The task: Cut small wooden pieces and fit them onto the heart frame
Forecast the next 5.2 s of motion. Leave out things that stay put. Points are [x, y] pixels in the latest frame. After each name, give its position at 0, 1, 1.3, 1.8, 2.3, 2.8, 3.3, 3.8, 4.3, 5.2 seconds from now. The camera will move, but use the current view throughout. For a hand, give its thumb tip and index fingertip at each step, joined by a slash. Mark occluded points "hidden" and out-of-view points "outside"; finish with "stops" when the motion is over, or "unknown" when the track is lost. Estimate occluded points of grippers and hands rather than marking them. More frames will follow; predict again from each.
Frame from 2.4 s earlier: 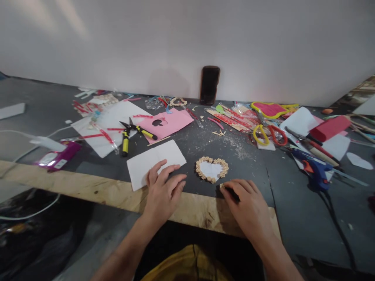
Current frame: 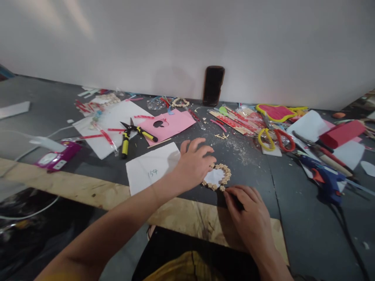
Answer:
small wooden piece: [222, 188] [218, 166] hidden hidden hidden hidden hidden hidden hidden hidden
small wooden piece: [212, 165] [201, 146] [200, 145] [200, 144] [199, 145] [200, 145] [200, 145] [218, 176] [223, 192] hidden
left hand: [210, 166]/[214, 164] [199, 146]/[201, 145] [198, 145]/[200, 144] [198, 145]/[200, 143] [198, 145]/[200, 144] [198, 146]/[200, 144] [198, 147]/[201, 145] [217, 178]/[220, 177] [223, 192]/[226, 191] [173, 180]/[178, 178]
right hand: [227, 192]/[225, 192] [223, 169]/[222, 170] [216, 166]/[216, 167] [216, 167]/[215, 167] [216, 169]/[211, 167] [217, 170]/[211, 167] [219, 169]/[213, 166] [253, 187]/[247, 181] [254, 203]/[249, 195] [224, 191]/[225, 188]

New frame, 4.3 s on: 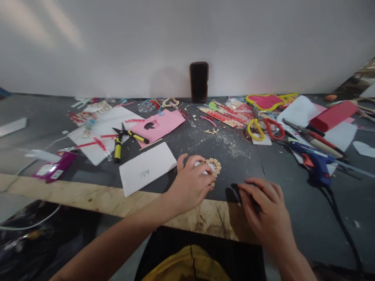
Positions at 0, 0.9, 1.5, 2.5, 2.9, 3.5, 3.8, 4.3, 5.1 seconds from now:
left hand: [212, 184]/[215, 183] [162, 177]/[167, 176] [162, 178]/[167, 176] [184, 144]/[174, 115] [192, 169]/[190, 129] [191, 179]/[198, 150] [186, 174]/[189, 161] [184, 167]/[183, 169] [186, 168]/[183, 169]
right hand: [242, 192]/[237, 185] [214, 184]/[215, 181] [214, 183]/[215, 182] [235, 149]/[229, 142] [229, 160]/[224, 160] [227, 162]/[223, 159] [227, 165]/[224, 163] [225, 166]/[222, 168] [224, 166]/[221, 167]

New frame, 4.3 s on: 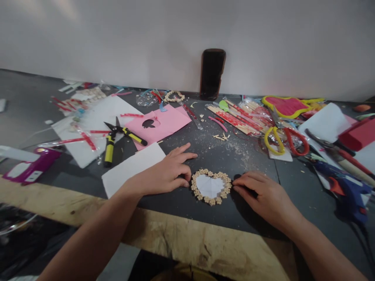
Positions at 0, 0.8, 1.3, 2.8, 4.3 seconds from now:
left hand: [187, 182]/[186, 184] [189, 183]/[186, 183] [190, 185]/[186, 184] [192, 185]/[187, 185] [217, 217]/[209, 165]
right hand: [237, 186]/[233, 186] [236, 186]/[232, 186] [236, 186]/[232, 187] [235, 188]/[233, 189] [227, 204]/[230, 163]

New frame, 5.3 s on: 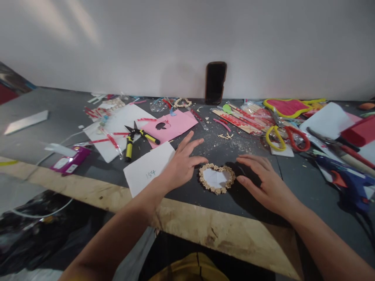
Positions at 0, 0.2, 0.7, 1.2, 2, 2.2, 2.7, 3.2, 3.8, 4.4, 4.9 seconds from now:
left hand: [190, 160]/[207, 162] [190, 161]/[210, 162] [191, 165]/[213, 165] [197, 167]/[216, 167] [195, 164]/[214, 161] [195, 164]/[212, 162] [198, 164]/[209, 163] [199, 165]/[209, 163] [198, 166]/[211, 161] [212, 173]/[212, 161] [213, 176]/[213, 162]
right hand: [240, 176]/[236, 161] [241, 175]/[237, 161] [242, 172]/[235, 163] [239, 171]/[230, 163] [236, 170]/[228, 164] [230, 168]/[224, 164] [215, 168]/[216, 164] [215, 168]/[215, 166] [217, 169]/[215, 164] [231, 161]/[223, 160] [228, 164]/[222, 161]

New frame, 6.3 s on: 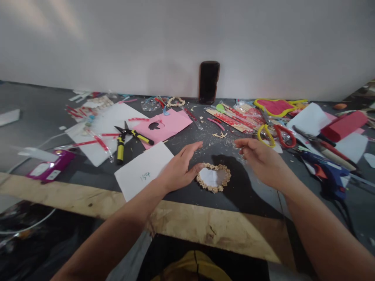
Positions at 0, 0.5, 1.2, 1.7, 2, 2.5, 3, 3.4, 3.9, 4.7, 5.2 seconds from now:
left hand: [202, 164]/[202, 143] [208, 198]/[203, 151] [206, 189]/[200, 156] [216, 196]/[206, 159] [207, 192]/[203, 178] [204, 189]/[203, 191] [202, 189]/[203, 190] [201, 187]/[201, 189] [194, 208]/[199, 191] [185, 217]/[181, 192] [214, 192]/[215, 170]
right hand: [243, 150]/[234, 145] [231, 192]/[233, 169] [231, 188]/[232, 174] [228, 192]/[226, 191] [227, 193]/[224, 191] [226, 193]/[223, 193] [227, 193]/[224, 194] [255, 183]/[247, 180] [199, 257]/[201, 216] [270, 215]/[267, 194] [234, 185]/[229, 179]

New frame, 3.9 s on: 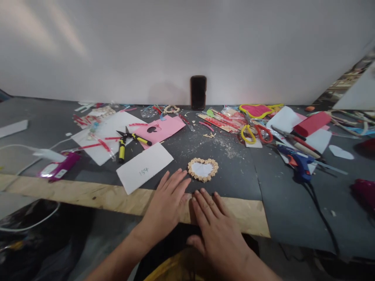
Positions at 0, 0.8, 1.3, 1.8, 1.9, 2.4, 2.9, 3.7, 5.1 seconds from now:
left hand: [186, 193]/[190, 179] [179, 202]/[175, 182] [203, 179]/[204, 162] [201, 183]/[201, 159] [201, 183]/[201, 160] [201, 184]/[202, 162] [199, 182]/[202, 158] [184, 159]/[194, 154] [197, 180]/[198, 148]
right hand: [190, 234]/[192, 200] [249, 195]/[248, 180] [219, 172]/[215, 167] [213, 177]/[208, 173] [213, 177]/[208, 173] [212, 177]/[206, 175] [212, 177]/[206, 175] [222, 163]/[216, 157] [218, 169]/[215, 164]

